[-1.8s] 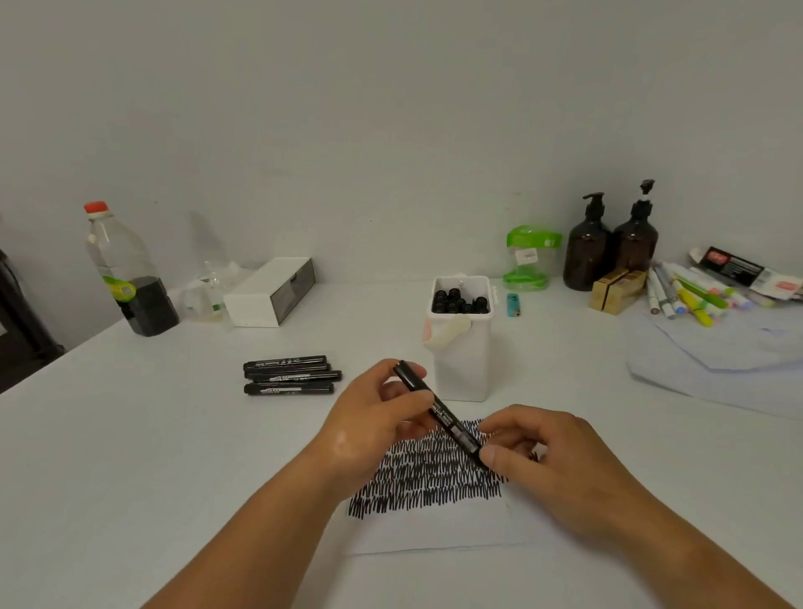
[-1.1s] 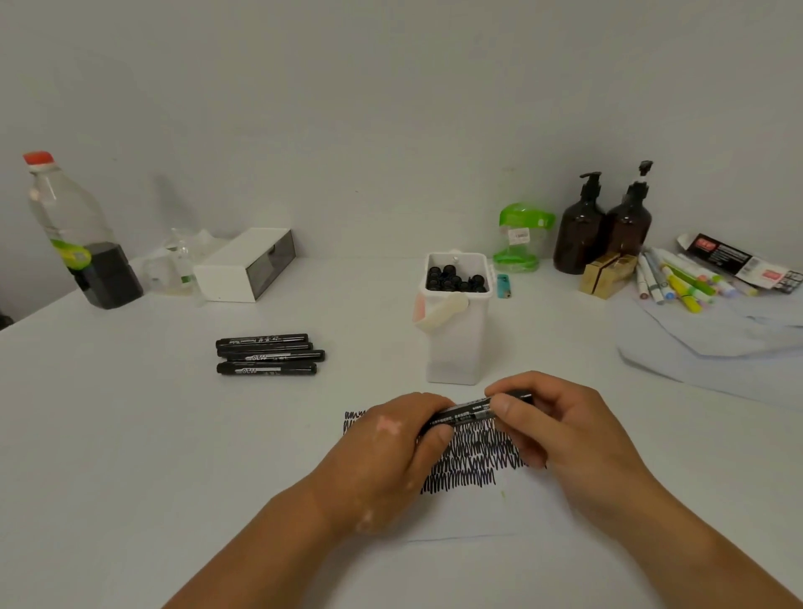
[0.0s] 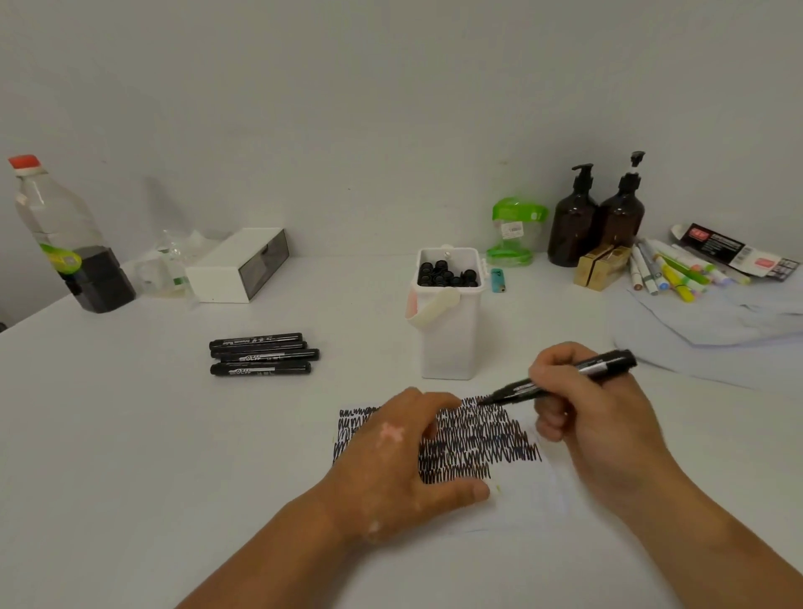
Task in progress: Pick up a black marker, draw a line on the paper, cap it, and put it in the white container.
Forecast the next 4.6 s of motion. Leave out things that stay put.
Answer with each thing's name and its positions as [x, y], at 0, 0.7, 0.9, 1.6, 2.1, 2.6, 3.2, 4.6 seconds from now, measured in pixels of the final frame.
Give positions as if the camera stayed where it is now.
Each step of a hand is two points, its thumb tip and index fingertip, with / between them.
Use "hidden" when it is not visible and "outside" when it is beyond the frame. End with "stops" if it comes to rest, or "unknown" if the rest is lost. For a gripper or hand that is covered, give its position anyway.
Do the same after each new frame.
black marker: [560, 378] [511, 420] [510, 424] [515, 423] [517, 416] [547, 382] [524, 380] [479, 394]
white paper with black lines: [437, 467] [404, 460] stops
left hand: [494, 491]/[466, 398] [464, 499]/[448, 415] [464, 497]/[448, 416] [465, 499]/[450, 417] [466, 500]/[451, 417] [389, 421]/[415, 369] [435, 415]/[435, 398] [454, 420]/[444, 392]
right hand: [527, 377]/[532, 380] [478, 440]/[468, 428] [478, 445]/[469, 433] [483, 443]/[475, 437] [482, 432]/[483, 429] [508, 390]/[519, 396] [527, 375]/[520, 379] [495, 396]/[504, 394]

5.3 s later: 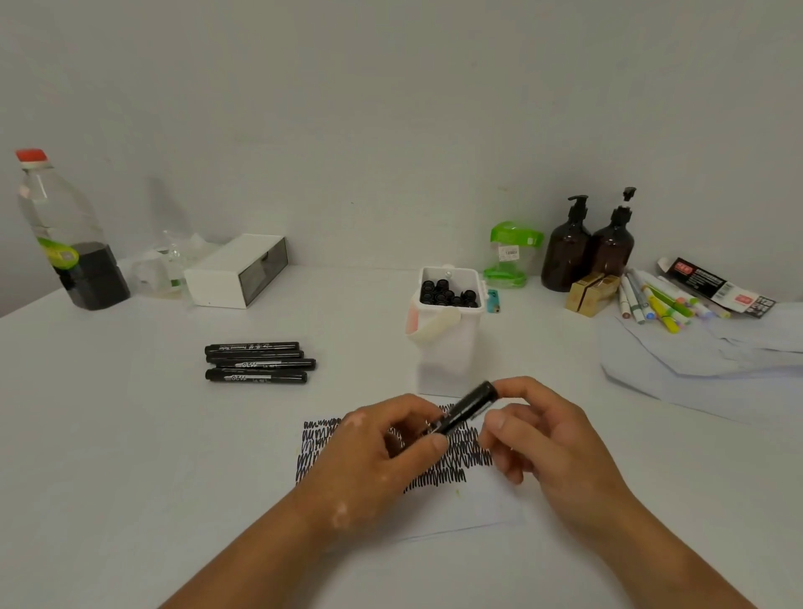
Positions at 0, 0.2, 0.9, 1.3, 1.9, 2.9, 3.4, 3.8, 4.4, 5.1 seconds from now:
black marker: [447, 421] [453, 438] [490, 225] [458, 276] [455, 294] [457, 295] hidden hidden hidden hidden
black marker: [256, 377] [256, 377] [256, 377] [256, 377] [256, 377] [256, 377] [260, 375] [266, 388] [423, 391] [461, 428]
left hand: [445, 436]/[447, 425] [449, 451]/[452, 433] [396, 402]/[400, 405] [399, 402]/[401, 408] [403, 403]/[405, 411] [385, 406]/[387, 413] [261, 381]/[271, 357] [277, 383]/[285, 374] [414, 379]/[411, 362] [450, 440]/[459, 432]
right hand: [491, 418]/[478, 402] [473, 423]/[472, 419] [500, 198]/[497, 194] [462, 248]/[453, 260] [452, 276]/[453, 283] [472, 444]/[470, 441] [474, 440]/[477, 446] [474, 442]/[474, 439] [472, 437]/[466, 420] [466, 428]/[469, 418]

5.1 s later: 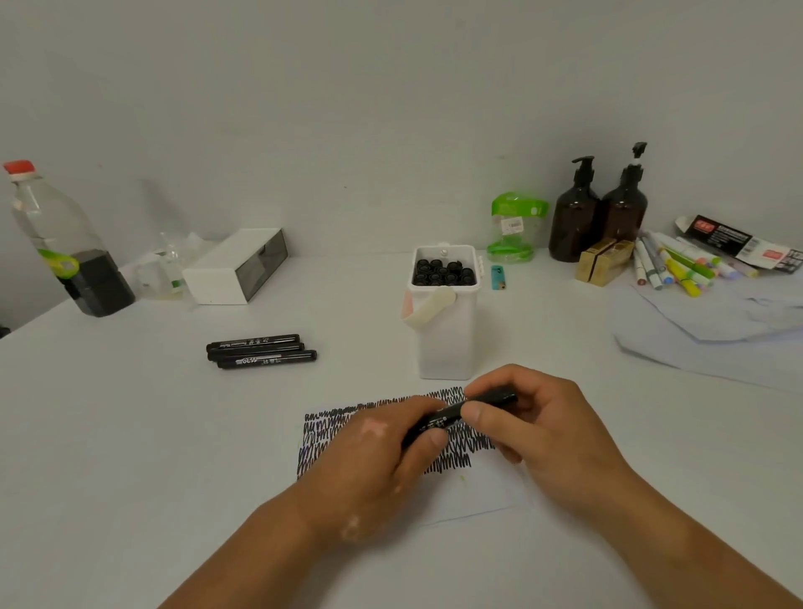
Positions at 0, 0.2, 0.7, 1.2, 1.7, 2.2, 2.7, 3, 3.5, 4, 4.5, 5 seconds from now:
black marker: [459, 413] [471, 416] [482, 417] [524, 390] [515, 413] [503, 423] [508, 417] [511, 415] [541, 391] [537, 381] [519, 379] [465, 414]
left hand: [448, 426]/[459, 417] [461, 430]/[449, 443] [472, 432]/[461, 447] [480, 462]/[450, 408] [454, 484]/[437, 417] [451, 480]/[435, 417] [451, 481]/[435, 418] [451, 480]/[436, 418] [448, 453]/[430, 401] [410, 410]/[408, 382] [426, 415]/[444, 400] [429, 408]/[431, 416]
right hand: [463, 413]/[465, 402] [457, 424]/[454, 411] [458, 422]/[458, 423] [500, 393]/[508, 396] [480, 433]/[477, 427] [467, 440]/[467, 428] [474, 435]/[475, 430] [477, 432]/[477, 428] [500, 404]/[509, 406] [531, 373]/[508, 376] [520, 371]/[514, 378] [476, 418]/[469, 411]

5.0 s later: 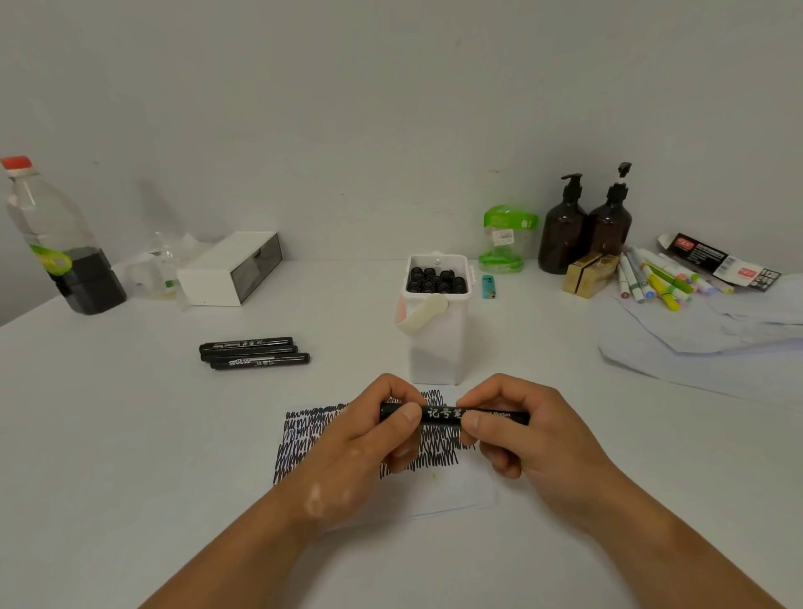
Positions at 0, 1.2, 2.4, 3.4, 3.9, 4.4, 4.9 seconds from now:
black marker: [454, 416] [458, 410] [464, 392] [451, 250] [447, 278] [455, 281] hidden
left hand: [420, 410]/[422, 418] [431, 424]/[421, 411] [427, 414]/[419, 415] [391, 389]/[391, 396] [395, 390]/[393, 401] [389, 388]/[387, 400] [382, 390]/[381, 401]
right hand: [465, 420]/[459, 414] [465, 414]/[470, 413] [508, 383]/[500, 372] [453, 222]/[455, 225] [445, 249]/[454, 246] [465, 232]/[470, 251] [473, 385]/[472, 387]

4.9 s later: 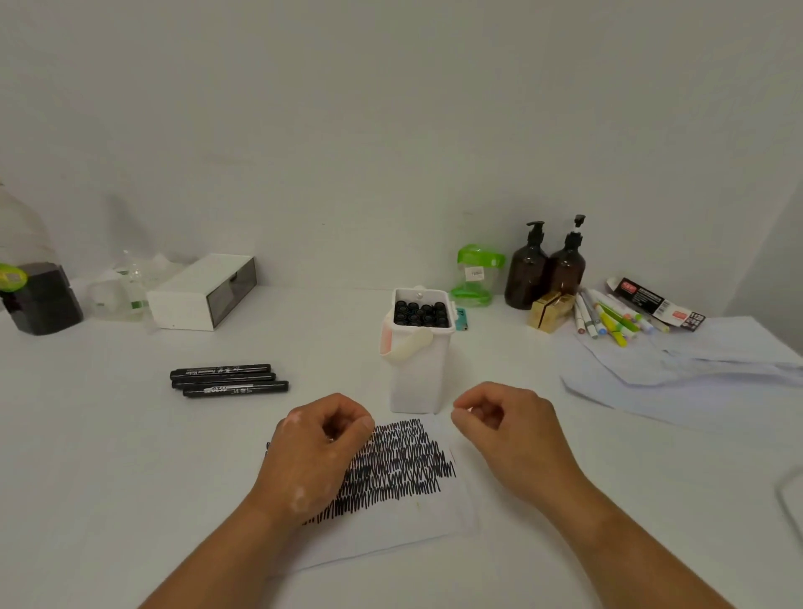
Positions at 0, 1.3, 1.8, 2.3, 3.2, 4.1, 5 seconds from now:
black marker: [236, 389] [251, 400] [358, 432] [407, 438] [438, 445] [479, 427] [422, 482]
white paper with black lines: [363, 491] [363, 491] [407, 482] [436, 478] [436, 478] [438, 480] [444, 471]
left hand: [369, 419]/[369, 430] [274, 394]/[275, 391] [356, 398]/[359, 371] [373, 440]/[375, 411] [418, 460]/[423, 456] [387, 546]/[386, 460] [392, 545]/[388, 442]
right hand: [455, 414]/[455, 416] [434, 460]/[435, 453] [485, 493]/[471, 472] [417, 466]/[411, 443] [415, 454]/[417, 453] [459, 424]/[458, 434] [394, 502]/[385, 487]

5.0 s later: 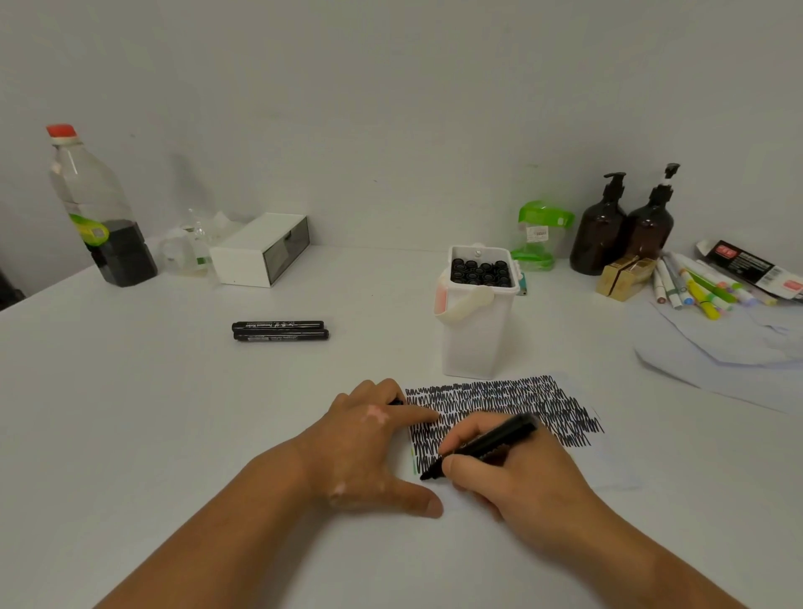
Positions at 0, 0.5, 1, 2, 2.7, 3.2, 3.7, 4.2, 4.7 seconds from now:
black marker: [479, 447] [480, 450] [484, 442] [541, 382] [485, 407] [482, 408] [479, 407] [446, 390] [463, 405]
left hand: [444, 506]/[440, 404] [443, 508]/[443, 405] [444, 511]/[442, 405] [430, 411]/[411, 381] [437, 394]/[431, 410] [446, 383]/[426, 408] [448, 388]/[430, 405] [443, 384]/[452, 370] [453, 415]/[462, 407]
right hand: [448, 465]/[438, 449] [448, 468]/[442, 458] [453, 458]/[450, 448] [528, 380]/[533, 385] [487, 422]/[481, 394] [485, 420]/[485, 404] [478, 420]/[483, 409] [457, 425]/[455, 408] [502, 390]/[499, 388]

